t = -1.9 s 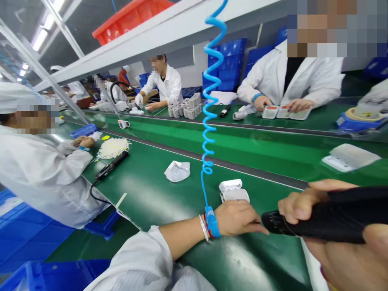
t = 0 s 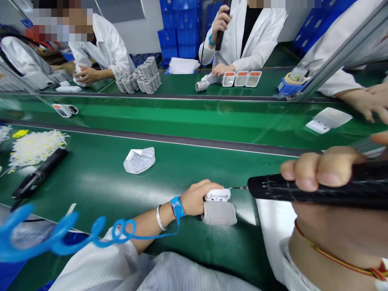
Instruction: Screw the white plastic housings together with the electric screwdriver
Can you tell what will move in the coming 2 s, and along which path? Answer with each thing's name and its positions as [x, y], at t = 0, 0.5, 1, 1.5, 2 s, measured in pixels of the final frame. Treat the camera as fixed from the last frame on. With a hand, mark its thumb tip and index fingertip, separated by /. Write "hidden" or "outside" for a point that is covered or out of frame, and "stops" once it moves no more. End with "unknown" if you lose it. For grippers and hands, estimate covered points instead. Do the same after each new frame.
black electric screwdriver: hidden [317, 152] [297, 148] [290, 147] [277, 146]
white plastic housing with grey cuff: [219, 208] [217, 205] [216, 205] [216, 205] [212, 202]
left hand: [219, 203]/[224, 189] [216, 202]/[222, 189] [215, 201]/[220, 189] [216, 200]/[221, 188] [211, 197]/[216, 183]

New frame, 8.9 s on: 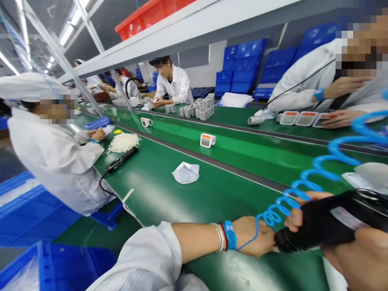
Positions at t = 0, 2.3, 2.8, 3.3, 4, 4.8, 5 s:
black electric screwdriver: [333, 220] hidden hidden outside outside outside [371, 205]
white plastic housing with grey cuff: hidden [326, 251] [316, 260] [312, 257] [309, 255] [293, 216] [269, 179]
left hand: [282, 255]/[269, 242] [269, 226]/[262, 210] [266, 254]/[281, 242] [265, 252]/[280, 242] [264, 253]/[281, 242] [253, 206]/[248, 198] [240, 171]/[240, 175]

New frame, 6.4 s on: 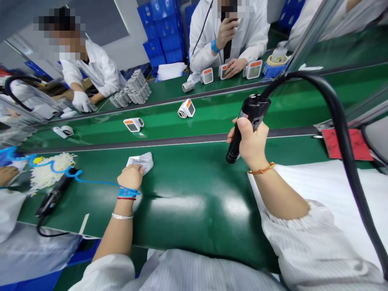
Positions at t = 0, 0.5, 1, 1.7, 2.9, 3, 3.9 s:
black electric screwdriver: [246, 125] [247, 128] [245, 129] [250, 128] [283, 119] [307, 112] [334, 112]
white plastic housing with grey cuff: [133, 124] [133, 124] [133, 124] [133, 124] [133, 124] [133, 124] [192, 144]
left hand: [143, 168]/[141, 168] [139, 167]/[135, 170] [212, 166]/[211, 168] [217, 170]/[218, 163] [206, 150]/[198, 133] [194, 132]/[184, 121] [189, 155]/[184, 146]
right hand: [239, 118]/[236, 122] [240, 119]/[237, 123] [238, 121]/[235, 124] [266, 116]/[238, 123] [312, 106]/[260, 112] [351, 96]/[279, 105] outside/[302, 101]

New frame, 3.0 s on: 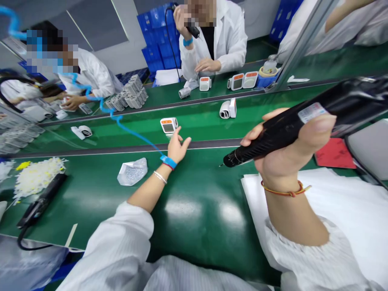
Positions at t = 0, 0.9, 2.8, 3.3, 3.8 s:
black electric screwdriver: [291, 128] [313, 130] [251, 177] [242, 155] [238, 151]
white plastic housing with grey cuff: [169, 125] [186, 152] [196, 188] stops
left hand: [189, 138]/[179, 127] [183, 161]/[179, 152] [207, 189]/[209, 173] stops
right hand: [327, 116]/[266, 118] outside/[286, 117] [281, 184]/[276, 145] [275, 154]/[228, 146] [265, 148]/[227, 146]

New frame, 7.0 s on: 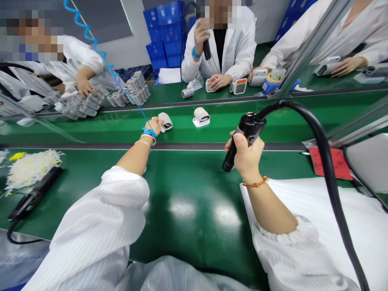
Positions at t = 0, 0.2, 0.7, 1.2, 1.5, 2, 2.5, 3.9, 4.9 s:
black electric screwdriver: [242, 139] [242, 140] [241, 141] [239, 143] [241, 142] [241, 143] [267, 165] hidden [243, 163]
white plastic housing with grey cuff: [164, 122] [179, 139] [183, 187] [183, 187] [183, 187] [183, 187] [183, 187] [198, 189] [200, 194]
left hand: [163, 121]/[161, 123] [175, 135]/[172, 139] [145, 168]/[145, 167] [133, 172]/[131, 172] [136, 172]/[134, 171] [140, 164]/[141, 164] [201, 174]/[194, 172] [204, 197]/[202, 174] [210, 202]/[206, 177]

